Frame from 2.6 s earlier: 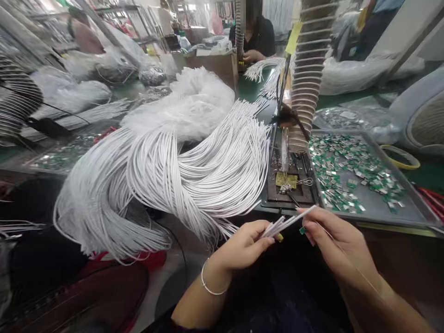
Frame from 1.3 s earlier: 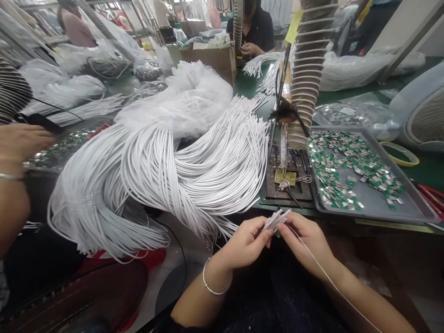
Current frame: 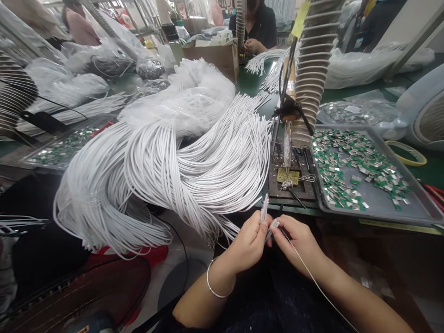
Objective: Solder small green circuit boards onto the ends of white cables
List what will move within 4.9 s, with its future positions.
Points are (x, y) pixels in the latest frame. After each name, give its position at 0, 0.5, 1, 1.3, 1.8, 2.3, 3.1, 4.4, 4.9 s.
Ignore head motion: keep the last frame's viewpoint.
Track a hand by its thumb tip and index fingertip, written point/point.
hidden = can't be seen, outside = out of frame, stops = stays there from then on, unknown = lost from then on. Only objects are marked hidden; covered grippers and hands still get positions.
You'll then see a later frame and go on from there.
small bunch of white cables: (266, 215) (256, 208) (271, 193) (265, 189) (264, 192) (266, 191) (270, 195) (274, 199) (270, 193)
thin solder wire: (315, 281) (338, 263) (344, 244) (334, 238) (321, 239) (318, 230) (322, 238) (331, 237) (323, 227)
small green circuit board: (288, 226) (292, 216) (306, 202) (300, 193) (293, 196) (288, 187) (290, 191) (288, 196) (289, 192)
left hand: (269, 220)/(274, 228) (266, 211)/(266, 212) (288, 192)/(281, 200) (281, 185)/(274, 192) (276, 189)/(275, 195) (280, 188)/(279, 191) (284, 194)/(282, 200) (286, 199)/(286, 204) (286, 192)/(287, 196)
right hand: (272, 228)/(271, 239) (299, 214)/(293, 214) (311, 202)/(308, 201) (308, 196)/(303, 193) (302, 199)/(296, 196) (294, 190)/(291, 188) (297, 192)/(290, 197) (292, 197)/(291, 207) (297, 192)/(293, 191)

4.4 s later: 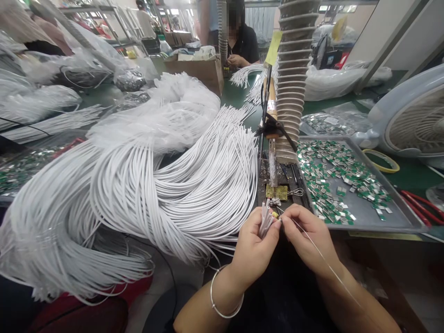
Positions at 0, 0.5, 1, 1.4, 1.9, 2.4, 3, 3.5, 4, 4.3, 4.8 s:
small bunch of white cables: (265, 220) (261, 214) (258, 216) (256, 210) (256, 208) (258, 204) (258, 201) (258, 201) (260, 203) (259, 207) (258, 208)
thin solder wire: (326, 262) (317, 251) (314, 264) (313, 250) (312, 250) (311, 245) (310, 244) (311, 245) (313, 248) (311, 255) (307, 242)
small green circuit board: (280, 216) (280, 211) (277, 209) (277, 205) (276, 203) (278, 200) (278, 198) (278, 197) (279, 200) (277, 206) (276, 206)
left hand: (278, 220)/(278, 225) (277, 212)/(278, 216) (274, 212)/(274, 213) (272, 206)/(272, 206) (270, 205)/(273, 205) (271, 202)/(274, 201) (272, 199)/(274, 200) (273, 199)/(274, 199) (275, 202)/(275, 202) (274, 209)/(272, 214) (274, 210)/(275, 216)
right hand: (283, 217)/(283, 228) (288, 211)/(284, 210) (290, 214)/(280, 206) (295, 225)/(292, 211) (291, 221)/(281, 214) (291, 217)/(282, 210) (290, 215)/(281, 207) (289, 214)/(280, 206) (294, 216)/(285, 204) (287, 212)/(278, 206) (291, 215)/(286, 200)

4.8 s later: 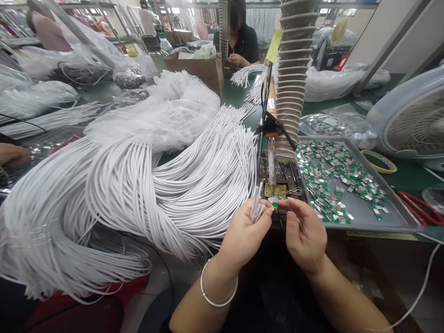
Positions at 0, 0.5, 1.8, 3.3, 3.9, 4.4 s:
small bunch of white cables: (257, 206) (255, 198) (255, 195) (243, 214) (244, 220) (243, 216)
thin solder wire: (305, 240) (323, 249) (319, 249) (362, 271) (373, 262) (348, 265)
small green circuit board: (275, 204) (272, 196) (273, 193) hidden hidden hidden
left hand: (272, 208)/(273, 214) (270, 201)/(269, 205) (270, 199)/(269, 201) (258, 213)/(260, 220) (258, 216)/(258, 212) (258, 211)/(257, 218)
right hand: (289, 213)/(285, 199) (289, 214)/(281, 206) (286, 209)/(276, 203) (321, 219)/(310, 211) (328, 195)/(324, 198) (320, 208)/(315, 206)

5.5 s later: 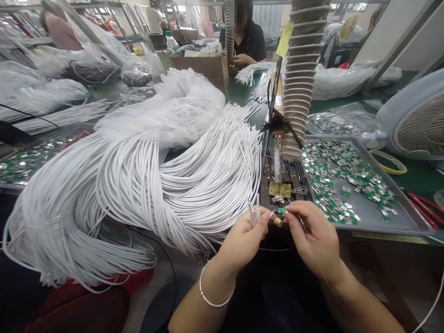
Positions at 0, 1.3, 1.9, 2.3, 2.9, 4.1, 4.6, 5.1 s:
small bunch of white cables: (255, 216) (261, 210) (265, 206) (267, 205) (267, 204) (266, 203) (266, 206) (263, 212)
thin solder wire: (321, 268) (320, 273) (325, 260) (325, 259) (325, 259) (326, 259) (327, 260) (321, 254)
small green circuit board: (281, 211) (280, 203) (280, 199) (282, 197) (283, 195) (282, 194) (282, 196) (281, 204)
left hand: (269, 212)/(273, 221) (275, 207)/(275, 206) (277, 205)/(275, 202) (277, 205)/(277, 200) (276, 204)/(276, 201) (276, 203)/(276, 199) (277, 207)/(277, 202) (272, 207)/(274, 210)
right hand: (291, 215)/(287, 212) (292, 214)/(285, 201) (296, 216)/(293, 208) (292, 212)/(286, 205) (292, 210)/(285, 204) (290, 208)/(284, 203) (292, 212)/(286, 205) (289, 208)/(281, 204)

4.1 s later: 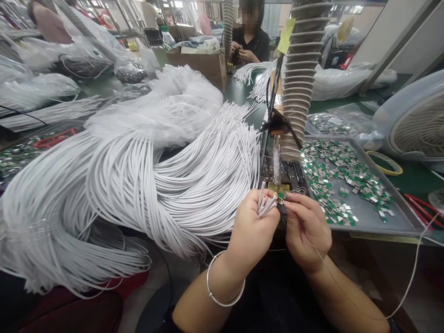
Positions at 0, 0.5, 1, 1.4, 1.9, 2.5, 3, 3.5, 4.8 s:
small bunch of white cables: (265, 204) (265, 208) (261, 214) (261, 216) (264, 207) (266, 201) (265, 203) (266, 218) (242, 227)
thin solder wire: (325, 263) (326, 263) (321, 257) (318, 264) (329, 259) (328, 262) (329, 265) (329, 269) (328, 313)
small green circuit board: (281, 195) (281, 198) (279, 206) (278, 207) (277, 198) (279, 193) (279, 196) (282, 210) hidden
left hand: (275, 205)/(275, 201) (276, 209)/(275, 204) (271, 209)/(273, 212) (276, 212)/(275, 219) (275, 208)/(275, 207) (273, 204)/(275, 201) (274, 206)/(276, 202) (277, 216)/(279, 222) (251, 214)/(260, 223)
right hand: (289, 210)/(283, 205) (291, 214)/(285, 207) (287, 210)/(279, 206) (289, 212)/(277, 205) (293, 213)/(287, 205) (291, 211)/(284, 203) (289, 212)/(282, 206) (293, 219)/(284, 213) (284, 247)/(272, 245)

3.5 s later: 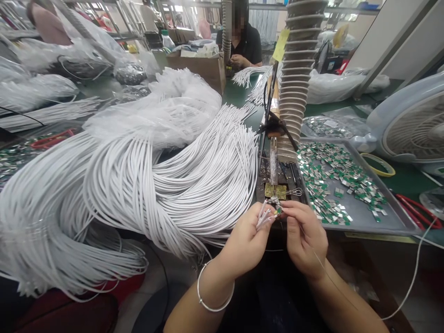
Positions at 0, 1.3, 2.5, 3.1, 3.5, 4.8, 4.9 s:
small bunch of white cables: (263, 217) (240, 226) (253, 220) (254, 219) (258, 217) stops
thin solder wire: (323, 266) (322, 310) (370, 270) (347, 266) (319, 272) (313, 259) (313, 259)
small green circuit board: hidden hidden hidden (305, 202) (280, 210) stops
left hand: (273, 216)/(276, 221) (248, 214)/(257, 223) (263, 212)/(265, 216) (271, 210)/(272, 218) stops
right hand: (289, 218)/(281, 213) (280, 247)/(269, 244) (320, 194)/(316, 194) (309, 204)/(307, 206) (288, 213)/(280, 210) (283, 211)/(278, 210) (283, 212)/(278, 211)

